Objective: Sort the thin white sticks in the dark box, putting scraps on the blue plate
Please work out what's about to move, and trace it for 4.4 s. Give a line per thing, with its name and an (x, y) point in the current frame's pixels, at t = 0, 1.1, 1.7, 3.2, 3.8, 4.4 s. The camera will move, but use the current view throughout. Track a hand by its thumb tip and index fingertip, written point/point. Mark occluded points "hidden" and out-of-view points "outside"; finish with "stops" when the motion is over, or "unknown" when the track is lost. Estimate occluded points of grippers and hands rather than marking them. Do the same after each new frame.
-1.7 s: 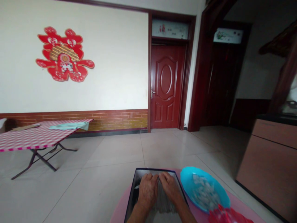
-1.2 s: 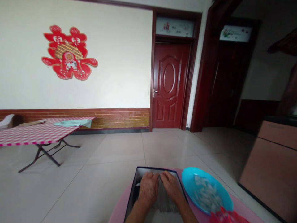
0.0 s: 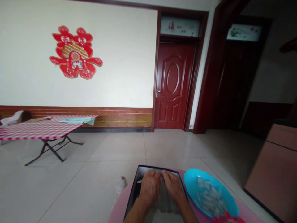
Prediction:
thin translucent white stick: hidden hidden hidden (143, 163) (147, 167) (149, 170)
left hand: (159, 177)/(161, 177) (159, 177)/(162, 177) (159, 178)/(163, 175) (147, 164)/(145, 159) (147, 169)/(148, 163) (148, 170)/(150, 166)
right hand: (165, 171)/(163, 178) (165, 172)/(163, 179) (166, 171)/(163, 178) (161, 175)/(160, 184) (155, 188)/(150, 189) (149, 198)/(146, 190)

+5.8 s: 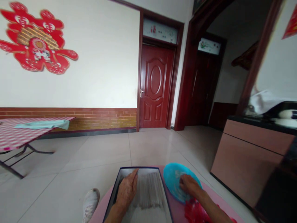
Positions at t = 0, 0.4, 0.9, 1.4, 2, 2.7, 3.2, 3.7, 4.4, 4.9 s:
thin translucent white stick: hidden hidden hidden hidden (140, 175) (140, 178) (141, 178) (141, 180) (134, 206) hidden
small translucent white piece: hidden (159, 163) (144, 170) (144, 174) (143, 171) (140, 175) (141, 175) (141, 177) hidden hidden
left hand: (135, 176)/(138, 169) (136, 176)/(140, 168) (137, 177)/(141, 170) (140, 180)/(144, 175) (141, 176)/(145, 177) (137, 183)/(140, 175) (137, 185)/(140, 173) (136, 185)/(140, 172) (137, 187)/(140, 190) (122, 173)/(124, 167)
right hand: (183, 184)/(182, 185) (160, 163)/(158, 164) (147, 170)/(145, 169) (146, 173)/(142, 172) (144, 168)/(141, 166) (142, 171)/(140, 171) (142, 171)/(141, 171) (142, 172)/(140, 172) (147, 201)/(146, 199) (149, 199)/(147, 201)

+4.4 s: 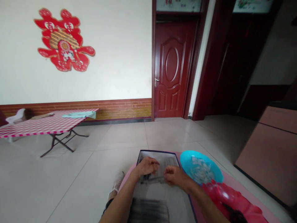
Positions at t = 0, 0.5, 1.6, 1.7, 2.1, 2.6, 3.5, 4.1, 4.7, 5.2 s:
left hand: (157, 166)/(159, 169) (143, 154)/(144, 150) (151, 166)/(154, 161) (150, 166)/(153, 162) (142, 158)/(144, 152) (143, 157)/(145, 153) (147, 165)/(149, 165) stops
right hand: (165, 177)/(165, 176) (168, 176)/(165, 177) (156, 174)/(154, 165) (155, 174)/(154, 165) (152, 180)/(149, 171) (150, 181)/(148, 175) (150, 182)/(147, 173) (151, 181)/(148, 175) (150, 183)/(149, 174) (163, 165)/(161, 164)

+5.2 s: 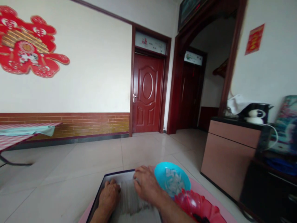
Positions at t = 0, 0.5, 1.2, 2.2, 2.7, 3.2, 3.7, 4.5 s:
small translucent white piece: hidden hidden hidden (122, 179) (124, 176) (117, 171) stops
left hand: (116, 190)/(119, 192) (117, 189)/(120, 192) (113, 182)/(117, 180) (120, 183)/(124, 173) (122, 178)/(126, 174) (115, 172)/(118, 166) stops
right hand: (135, 183)/(133, 181) (178, 179)/(172, 181) (176, 187)/(172, 187) (124, 177)/(121, 174) (127, 172)/(123, 177) (117, 195)/(118, 195) (118, 194)/(118, 196) unknown

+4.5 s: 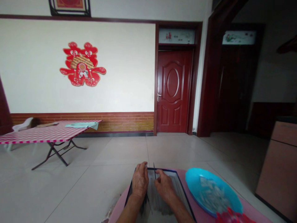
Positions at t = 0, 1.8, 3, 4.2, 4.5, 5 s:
left hand: (145, 167)/(147, 163) (145, 180)/(148, 176) (143, 176)/(146, 171) unknown

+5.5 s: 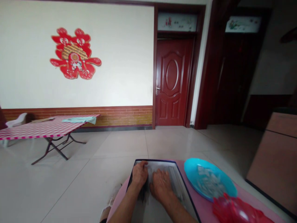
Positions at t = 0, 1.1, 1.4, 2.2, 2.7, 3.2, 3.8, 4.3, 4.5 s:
thin translucent white stick: (148, 188) (148, 188) (150, 178) (152, 177) (151, 175) (153, 176) (148, 182) (147, 179) (146, 179)
left hand: (144, 167)/(147, 162) (146, 168)/(149, 164) (147, 169)/(151, 165) (150, 170)/(154, 169) (150, 169)/(154, 170) (149, 167)/(152, 167) (146, 163)/(148, 163) (145, 162)/(146, 161) (145, 162)/(146, 161)
right hand: (153, 182)/(154, 177) (157, 177)/(154, 176) (155, 169)/(151, 166) (157, 167)/(154, 168) (157, 166)/(153, 167) (157, 168)/(153, 165) (153, 189)/(150, 187) (150, 187)/(148, 183) (150, 186)/(147, 182)

